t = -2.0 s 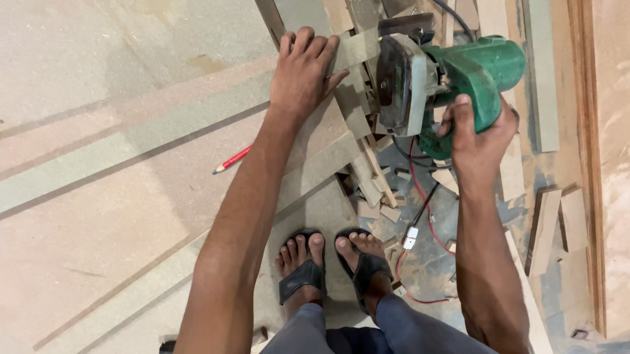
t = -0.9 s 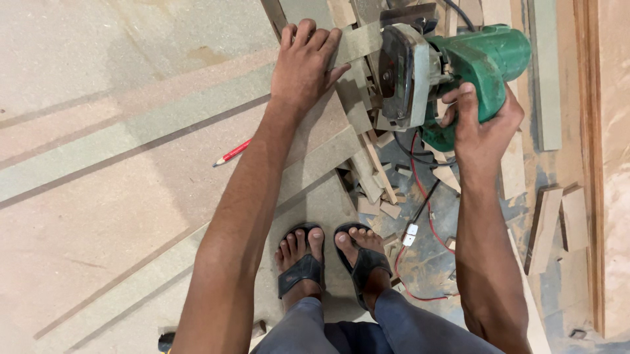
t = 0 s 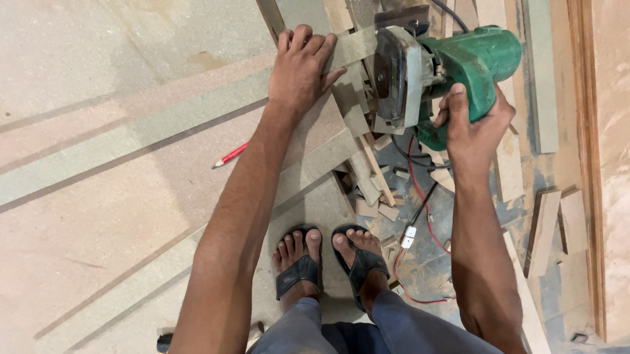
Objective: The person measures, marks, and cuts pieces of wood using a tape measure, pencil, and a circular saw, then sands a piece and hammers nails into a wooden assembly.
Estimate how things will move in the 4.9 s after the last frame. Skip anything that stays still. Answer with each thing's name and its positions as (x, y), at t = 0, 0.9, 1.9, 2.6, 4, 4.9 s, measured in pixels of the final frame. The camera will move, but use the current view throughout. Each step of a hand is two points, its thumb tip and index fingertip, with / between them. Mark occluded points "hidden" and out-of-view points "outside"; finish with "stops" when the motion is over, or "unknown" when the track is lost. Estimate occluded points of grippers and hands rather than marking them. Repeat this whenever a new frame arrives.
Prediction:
green circular saw: (441, 76) (441, 68) (441, 60) (441, 51) (434, 35) (431, 149)
long greenish wood strip: (148, 131) (148, 130) (150, 128) (149, 129) (144, 125) (176, 116)
left hand: (344, 74)/(331, 34) (344, 75)/(331, 35) (344, 75)/(331, 36) (344, 76)/(331, 36) (342, 76)/(330, 36) (333, 58)/(332, 38)
right hand: (456, 81)/(450, 88) (457, 75)/(449, 79) (457, 65)/(453, 68) (457, 56)/(451, 61) (446, 39)/(439, 38) (477, 160)/(461, 161)

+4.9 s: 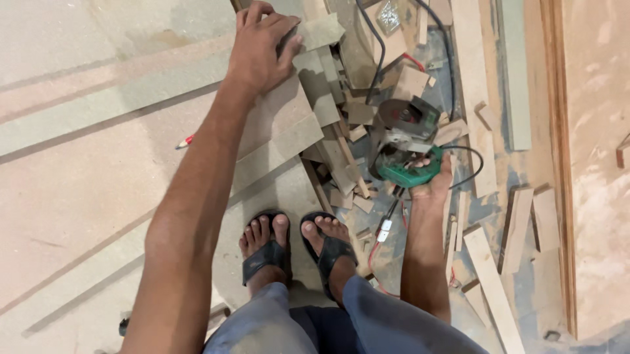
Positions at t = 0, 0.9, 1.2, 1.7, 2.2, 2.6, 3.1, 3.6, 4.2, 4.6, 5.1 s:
long greenish wood strip: (133, 90) (81, 119) (126, 115) (99, 99) (76, 93) (60, 92) (43, 95) (43, 101) (95, 95) (95, 94) (93, 101)
left hand: (298, 40)/(297, 19) (165, 110)/(143, 80) (166, 117)/(143, 92) (118, 113)/(88, 80) (96, 106)/(61, 75) (90, 104)/(57, 73) (94, 104)/(50, 66) (100, 108)/(63, 71) outside outside outside
right hand: (449, 153)/(433, 153) (458, 102)/(474, 84) (252, 82)/(244, 38) (210, 87)/(188, 49) (191, 84)/(167, 47) (192, 80)/(166, 41) (191, 81)/(172, 41) (195, 83)/(177, 44) (273, 28)/(270, 1) (282, 36)/(284, 15) (274, 37)/(269, 22)

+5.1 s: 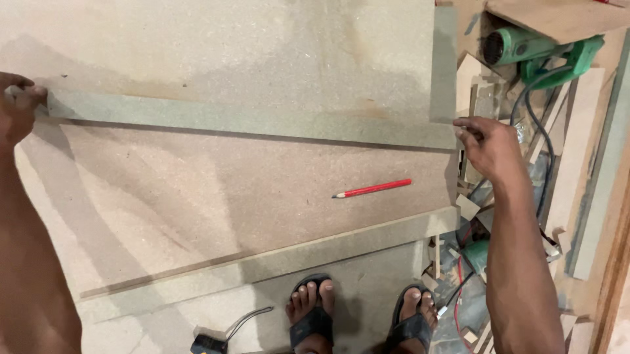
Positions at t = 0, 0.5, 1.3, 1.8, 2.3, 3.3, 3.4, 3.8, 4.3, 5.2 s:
long greenish wood strip: (251, 118) (248, 118) (251, 120) (250, 119) (193, 230) stops
red pencil: (373, 189) (373, 189) (373, 189) (373, 189) (373, 189) (373, 189) (373, 189) (373, 189) (202, 223) (202, 242)
yellow and black tape measure: (209, 346) (209, 346) (209, 346) (209, 346) (209, 346) (209, 346) (209, 346) (209, 346) (205, 340) outside
left hand: (44, 83)/(35, 84) (49, 81)/(43, 81) (57, 79)/(48, 75) (54, 80)/(46, 77) (68, 129)/(43, 109) outside outside outside (222, 348)/(187, 346) outside
right hand: (460, 134)/(458, 120) (456, 133)/(456, 121) (455, 134)/(454, 120) (453, 134)/(453, 121) (466, 146)/(470, 136) (353, 207)/(353, 207) (337, 219)/(337, 217) (270, 298)/(272, 293) (225, 276)/(210, 267) (211, 280)/(194, 279)

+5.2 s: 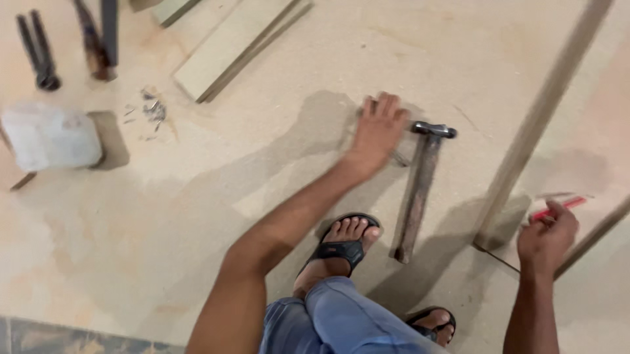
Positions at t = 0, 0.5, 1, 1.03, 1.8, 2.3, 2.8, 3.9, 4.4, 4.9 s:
red pencil: (556, 208) (423, 111) (367, 130) (365, 129) (325, 122) stops
yellow and black tape measure: (373, 119) (326, 80) stops
left hand: (393, 129)/(400, 115) (411, 135)/(418, 132) (443, 173)/(439, 159) (444, 174)/(440, 159) (451, 164)/(455, 153) (451, 165)/(457, 157) (452, 170)/(466, 162) (475, 159)/(492, 149) (519, 110)/(533, 84) (519, 107)/(532, 81)
right hand: (543, 220)/(550, 207) (429, 170)/(431, 148) (461, 248)/(483, 232) (477, 264)/(502, 249) outside outside outside outside outside (613, 124)/outside

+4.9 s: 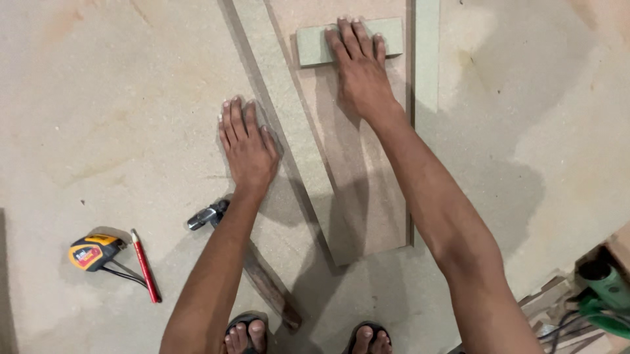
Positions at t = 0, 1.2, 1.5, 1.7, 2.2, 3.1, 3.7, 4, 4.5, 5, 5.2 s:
short greenish wood block: (349, 42) (348, 55) (346, 48) (347, 46) (347, 44) (347, 44) (348, 44) (348, 44) (349, 47) (354, 45) (354, 45)
right hand: (351, 71)/(330, 32) (356, 88)/(332, 45) (356, 82)/(329, 40) (356, 82)/(330, 37) (358, 77)/(329, 36) (355, 78)/(328, 37) (357, 80)/(329, 40) (358, 81)/(330, 42) (347, 85)/(331, 50) (343, 97)/(332, 63) (366, 98)/(358, 64)

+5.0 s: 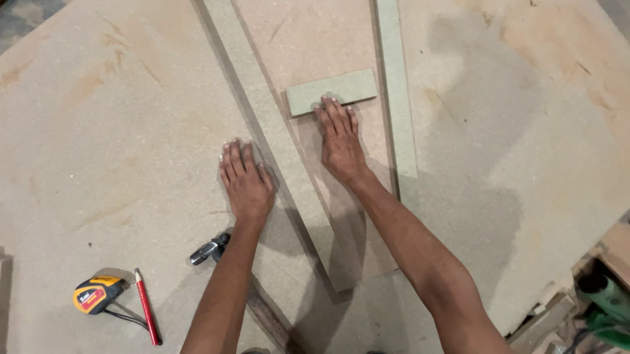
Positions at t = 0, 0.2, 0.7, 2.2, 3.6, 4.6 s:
long greenish wood strip: (394, 69) (394, 69) (394, 69) (394, 69) (453, 114) (407, 142)
long greenish wood strip: (258, 98) (258, 98) (258, 98) (258, 98) (318, 147) (198, 245)
tapered pinkish board: (323, 67) (323, 67) (323, 67) (323, 67) (379, 119) (354, 175)
left hand: (261, 165)/(247, 143) (263, 164)/(250, 141) (248, 207)/(230, 184) (187, 279)/(162, 255) (417, 244)/(401, 228) (237, 300)/(239, 282)
right hand: (330, 133)/(317, 105) (350, 132)/(339, 104) (439, 148)/(426, 135) (401, 185)/(400, 164) (481, 175)/(522, 161) (276, 305)/(288, 259)

